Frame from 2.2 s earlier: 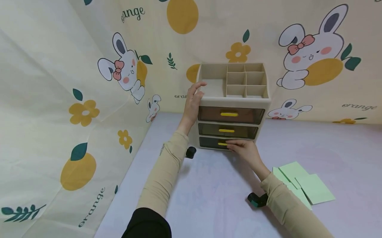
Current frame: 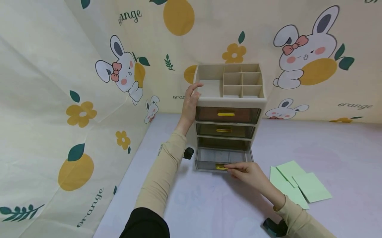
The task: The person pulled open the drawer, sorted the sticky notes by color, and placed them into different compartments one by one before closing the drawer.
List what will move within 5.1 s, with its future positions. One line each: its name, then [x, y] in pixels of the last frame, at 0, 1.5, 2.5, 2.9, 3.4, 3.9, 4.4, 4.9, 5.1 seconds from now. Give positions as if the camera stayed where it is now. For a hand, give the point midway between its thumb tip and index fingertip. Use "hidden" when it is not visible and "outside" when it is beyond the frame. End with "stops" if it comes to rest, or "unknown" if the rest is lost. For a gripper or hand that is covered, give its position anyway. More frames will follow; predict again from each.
light green sticky note: [312, 187] [312, 187] [311, 187] [311, 188] [314, 189] [316, 174] [296, 153] [257, 140] [245, 139]
right hand: [230, 169] [280, 149] [315, 175] [316, 179] [324, 177] [328, 161] [314, 144] [276, 135] [262, 133]

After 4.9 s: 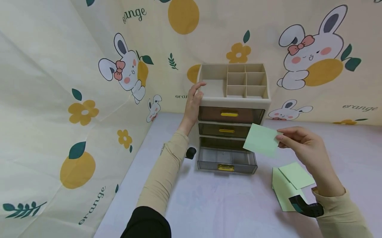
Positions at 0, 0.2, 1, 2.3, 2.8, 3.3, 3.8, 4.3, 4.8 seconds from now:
light green sticky note: [261, 140] [249, 139] [220, 149] [212, 155] stops
right hand: [281, 135] [266, 134] [232, 144] [226, 151] [224, 152] [230, 147] [270, 146] [297, 162] [301, 171]

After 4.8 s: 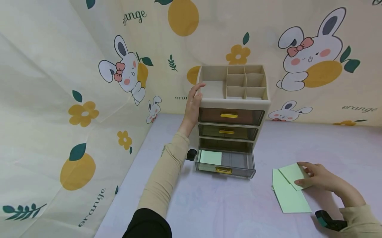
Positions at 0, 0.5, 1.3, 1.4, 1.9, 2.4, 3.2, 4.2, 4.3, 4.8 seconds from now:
light green sticky note: [295, 177] [295, 179] [306, 177] [306, 175] [297, 159] [280, 145] [234, 152] [232, 160] stops
right hand: [300, 172] [301, 174] [311, 164] [313, 162] [313, 150] [295, 141] [248, 145] [244, 155] stops

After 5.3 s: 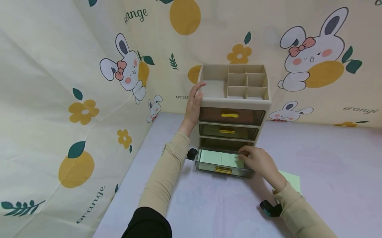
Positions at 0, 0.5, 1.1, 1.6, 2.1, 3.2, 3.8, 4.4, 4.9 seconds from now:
light green sticky note: [290, 201] [290, 201] [290, 201] [295, 202] [294, 205] [292, 189] [266, 156] [231, 151] [216, 153]
right hand: [242, 155] [258, 148] [281, 161] [293, 186] [298, 194] [303, 178] [283, 149] [245, 143] [228, 145]

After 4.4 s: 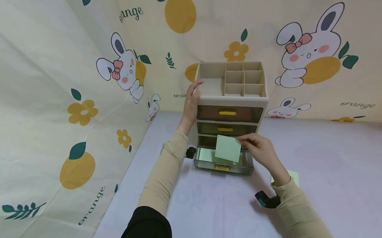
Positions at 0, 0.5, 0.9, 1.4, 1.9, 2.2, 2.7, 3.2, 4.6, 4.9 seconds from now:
light green sticky note: [228, 149] [214, 151] [210, 153] stops
light green sticky note: [293, 178] [293, 178] [293, 178] [293, 178] [293, 178] [293, 178] [293, 178] [293, 178] [285, 180] [284, 180]
right hand: [243, 140] [227, 143] [223, 147] [223, 148] [221, 150] [223, 145] [244, 143] [279, 156] [299, 176] [296, 173]

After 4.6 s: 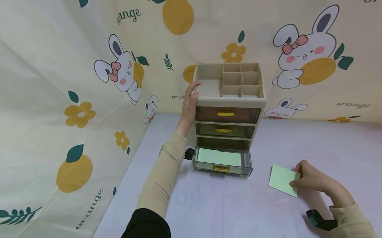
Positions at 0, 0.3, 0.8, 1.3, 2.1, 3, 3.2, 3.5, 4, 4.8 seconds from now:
light green sticky note: [284, 180] [283, 180] [284, 173] [279, 158] [246, 142] [233, 157] stops
right hand: [297, 176] [294, 172] [295, 164] [294, 151] [260, 137] [241, 148] [241, 150] [241, 151] [239, 156] [228, 171]

